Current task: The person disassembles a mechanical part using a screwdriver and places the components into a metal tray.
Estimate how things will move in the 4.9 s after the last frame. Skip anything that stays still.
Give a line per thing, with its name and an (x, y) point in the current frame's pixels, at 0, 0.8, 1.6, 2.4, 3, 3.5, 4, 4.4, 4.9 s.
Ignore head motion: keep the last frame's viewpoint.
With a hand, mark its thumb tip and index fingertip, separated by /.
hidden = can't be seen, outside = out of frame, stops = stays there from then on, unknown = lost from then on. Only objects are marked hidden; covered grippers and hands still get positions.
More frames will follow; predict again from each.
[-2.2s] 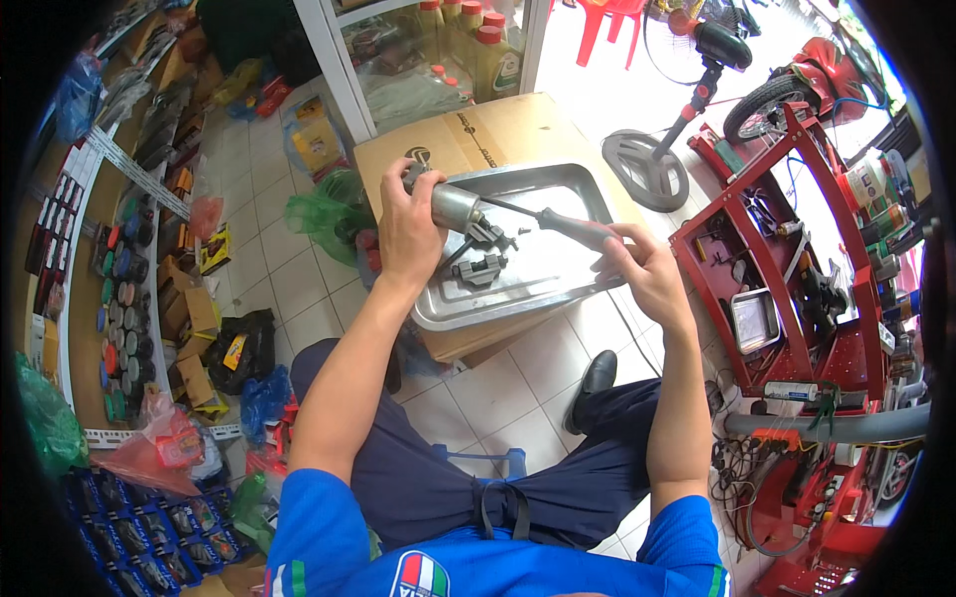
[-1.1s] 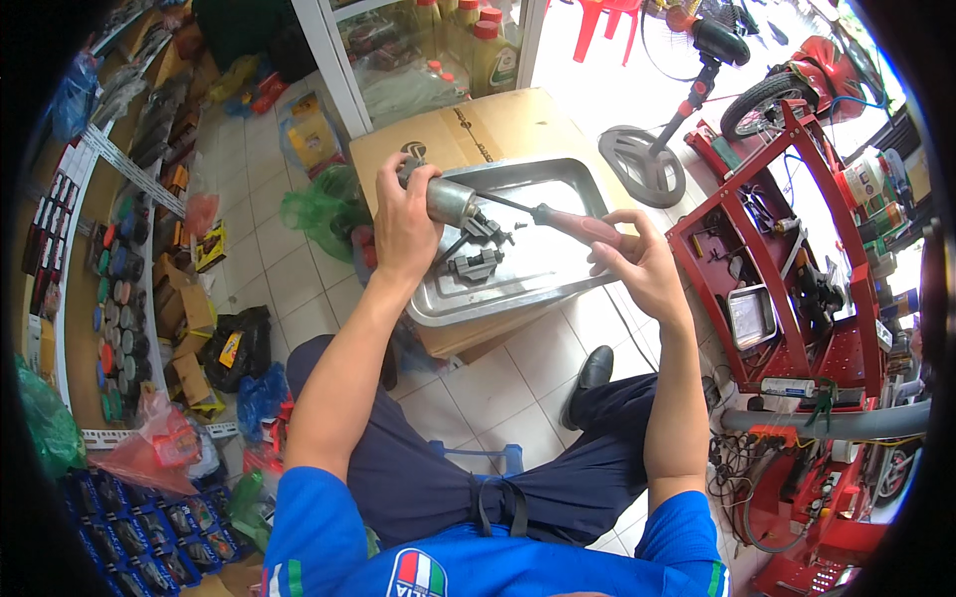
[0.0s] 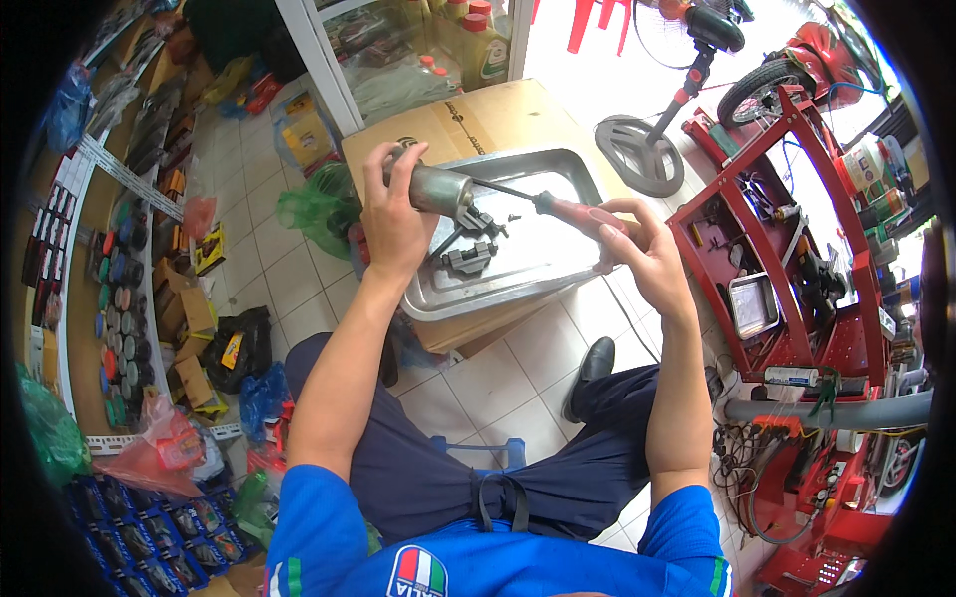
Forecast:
cylindrical metal starter motor: (433, 188) (455, 191) (467, 198) (455, 204) (450, 217) stops
long screwdriver with red and black handle: (556, 206) (582, 206) (573, 196) (566, 201) (564, 209) (565, 213) (570, 209) (563, 216) (562, 213)
left hand: (437, 195)/(421, 148) (470, 210)/(452, 158) (488, 221)/(463, 182) (466, 226)/(446, 159) (450, 236)/(435, 181) (461, 231)/(441, 180) stops
right hand: (603, 229)/(601, 215) (638, 214)/(626, 209) (630, 202)/(611, 199) (619, 220)/(609, 197) (615, 233)/(609, 204) (614, 229)/(608, 215) (615, 232)/(621, 205) (615, 218)/(617, 204) (612, 218)/(612, 213)

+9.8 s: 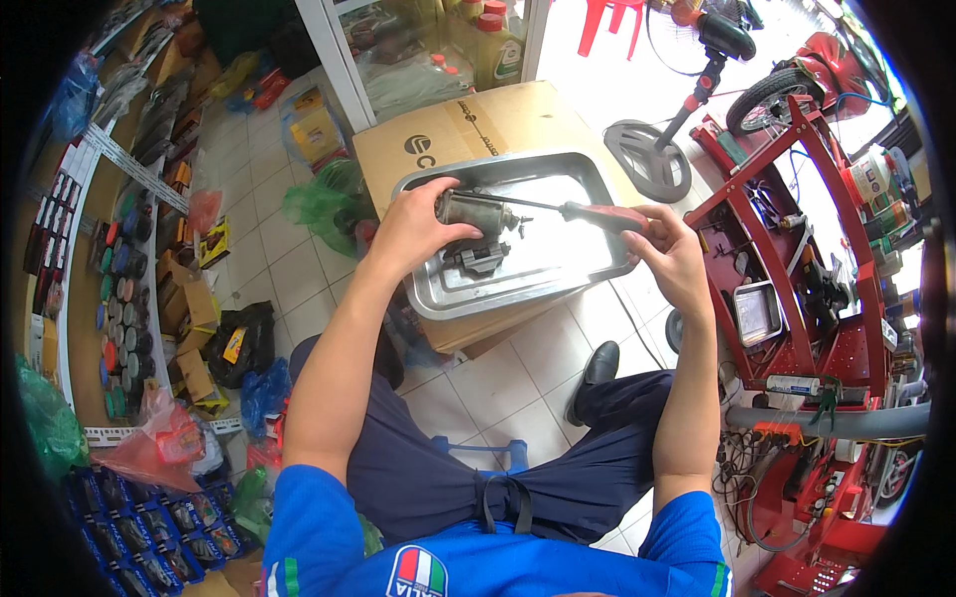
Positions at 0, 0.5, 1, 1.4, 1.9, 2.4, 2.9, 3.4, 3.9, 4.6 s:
long screwdriver with red and black handle: (578, 212) (580, 212) (579, 214) (615, 181) (592, 209) (582, 217) (581, 219) (567, 227) (568, 236) (568, 236)
left hand: (480, 236)/(455, 185) (478, 235)/(455, 187) (479, 236)/(456, 184) (465, 207)/(447, 175) (451, 245)/(458, 170) (453, 235)/(455, 183) (460, 243)/(474, 205) (456, 243)/(466, 203) (451, 243)/(458, 203) (460, 240)/(466, 197)
right hand: (627, 230)/(628, 213) (624, 230)/(624, 217) (619, 234)/(618, 221) (659, 202)/(648, 198) (629, 216)/(628, 212) (610, 241)/(622, 216) (604, 247)/(609, 215) (531, 239)/(533, 232) (534, 224)/(526, 209) (469, 233)/(470, 222)

